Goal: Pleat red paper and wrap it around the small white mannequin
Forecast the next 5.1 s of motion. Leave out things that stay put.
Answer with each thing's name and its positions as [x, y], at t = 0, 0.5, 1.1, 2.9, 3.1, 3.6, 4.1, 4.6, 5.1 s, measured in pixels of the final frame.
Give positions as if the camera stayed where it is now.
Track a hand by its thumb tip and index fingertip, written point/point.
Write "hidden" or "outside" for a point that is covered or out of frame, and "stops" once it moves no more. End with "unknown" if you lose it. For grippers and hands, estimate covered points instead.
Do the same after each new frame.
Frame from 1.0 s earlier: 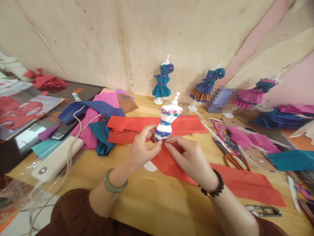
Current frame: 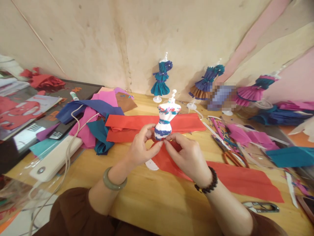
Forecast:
small white mannequin with blue trim: [163, 127] [161, 127] [152, 122] [159, 126] [160, 126] stops
long red paper strip: [223, 177] [222, 176] [213, 174] [218, 172] [219, 172] [221, 173] stops
left hand: [162, 143]/[158, 128] [160, 141]/[156, 128] [154, 134]/[148, 126] [155, 138]/[154, 122] [157, 139]/[156, 124] [161, 141]/[160, 123] [157, 139]/[157, 122] stops
right hand: [167, 142]/[165, 143] [165, 143]/[164, 143] [155, 155]/[150, 148] [160, 142]/[161, 145] [162, 141]/[163, 145] [163, 141]/[165, 145] [164, 143]/[164, 144] [164, 143]/[161, 144] [163, 145]/[164, 148]

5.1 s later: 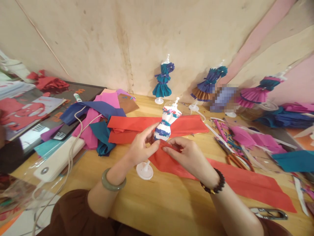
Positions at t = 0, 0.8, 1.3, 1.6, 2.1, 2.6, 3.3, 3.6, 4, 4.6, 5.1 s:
small white mannequin with blue trim: [164, 128] [164, 128] [165, 128] [165, 128] [165, 128] [166, 128] [167, 130] [167, 131] [167, 131] [153, 121] [153, 122]
long red paper strip: [227, 176] [226, 177] [225, 177] [224, 176] [224, 177] [224, 177] [228, 178] [229, 178] [227, 178] [217, 169] [211, 170]
left hand: [160, 141]/[160, 124] [162, 142]/[161, 122] [161, 144]/[161, 123] [161, 144]/[161, 122] [162, 143]/[161, 123] [162, 144]/[161, 124] [165, 145]/[163, 126] [165, 146]/[164, 126] [166, 147]/[164, 126] [156, 131]/[147, 115] [153, 131]/[149, 116]
right hand: [164, 147]/[166, 150] [166, 146]/[162, 147] [167, 145]/[162, 144] [167, 144]/[165, 143] [168, 144]/[166, 145] [168, 144]/[166, 145] [168, 142]/[176, 145] [167, 143]/[174, 144] [167, 143]/[174, 143] [157, 156]/[162, 139] [159, 157]/[154, 160]

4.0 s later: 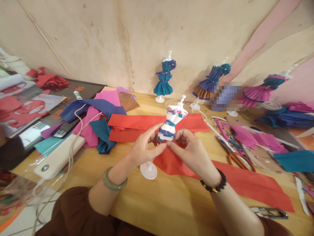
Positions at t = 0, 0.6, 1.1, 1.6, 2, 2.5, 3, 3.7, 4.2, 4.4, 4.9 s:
small white mannequin with blue trim: [168, 129] [154, 119] [154, 120] [154, 120] [153, 120] [162, 127] [168, 132] [170, 126] [165, 122] stops
long red paper strip: [229, 177] [219, 169] [213, 169] [212, 166] [211, 165] [220, 168] [221, 166] [221, 168] [223, 170] stops
left hand: [167, 145]/[165, 124] [157, 129]/[148, 113] [154, 129]/[150, 115] [155, 129]/[156, 123] [154, 129]/[155, 123] [161, 140]/[154, 116] [166, 146]/[165, 123] [169, 138]/[165, 133] [162, 133]/[156, 127] stops
right hand: [168, 142]/[175, 142] [158, 155]/[163, 138] [160, 155]/[154, 159] [155, 156]/[150, 155] [162, 158]/[153, 158] [166, 138]/[167, 136] [168, 138]/[167, 136] [171, 134]/[170, 130] [168, 138]/[167, 138] [167, 139]/[170, 145] [168, 139]/[170, 145]

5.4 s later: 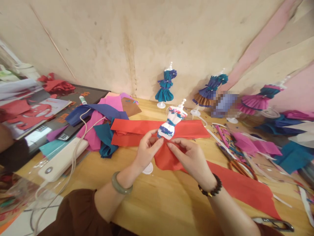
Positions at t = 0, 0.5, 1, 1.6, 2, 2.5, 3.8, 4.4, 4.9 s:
right hand: [169, 144]/[167, 147] [168, 145]/[166, 145] [167, 147]/[163, 146] [167, 147]/[163, 147] [168, 145]/[167, 145] [168, 146]/[165, 144] [169, 145]/[169, 144] [169, 143]/[177, 142] [169, 143]/[178, 141]

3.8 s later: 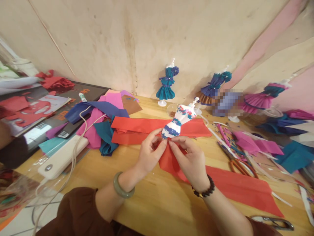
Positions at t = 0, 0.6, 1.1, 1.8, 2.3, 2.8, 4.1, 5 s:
small white mannequin with blue trim: [173, 127] [174, 128] [174, 128] [172, 128] [166, 130] [154, 126] [163, 128] [166, 130]
long red paper strip: [223, 182] [223, 182] [224, 182] [223, 182] [225, 183] [218, 174] [223, 175] [226, 183]
left hand: [166, 141]/[165, 130] [167, 141]/[165, 131] [168, 141]/[165, 132] [170, 142]/[165, 133] [170, 142]/[160, 131] [160, 132]/[152, 131] [162, 137]/[159, 128] [166, 144]/[161, 129]
right hand: [171, 143]/[171, 142] [171, 141]/[178, 141] [171, 141]/[179, 140] [172, 139]/[179, 139] [174, 139]/[174, 142] [162, 163]/[155, 150] [170, 142]/[170, 137] [168, 148]/[165, 148]

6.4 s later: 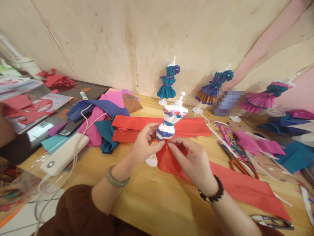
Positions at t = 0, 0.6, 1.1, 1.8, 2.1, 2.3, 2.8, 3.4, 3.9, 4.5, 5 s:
small white mannequin with blue trim: [167, 129] [170, 130] [170, 131] [171, 131] [165, 127] [161, 125] [158, 124] [163, 126] [164, 126] stops
long red paper strip: [226, 181] [226, 179] [227, 178] [226, 178] [225, 174] [221, 173] [209, 171] [221, 174] [222, 172] [225, 176] [224, 173]
left hand: [168, 143]/[161, 129] [167, 145]/[163, 129] [171, 146]/[165, 130] [170, 147]/[165, 132] [167, 143]/[161, 129] [164, 137]/[159, 128] [161, 133]/[156, 127] [163, 137]/[162, 127] [166, 141]/[164, 128] stops
right hand: [171, 144]/[168, 144] [172, 144]/[171, 145] [171, 143]/[179, 148] [170, 142]/[179, 145] [175, 138]/[176, 137] [162, 156]/[167, 137] [157, 161]/[153, 162] [172, 140]/[171, 133] [170, 146]/[168, 147] [169, 147]/[169, 145] [169, 149]/[164, 148]

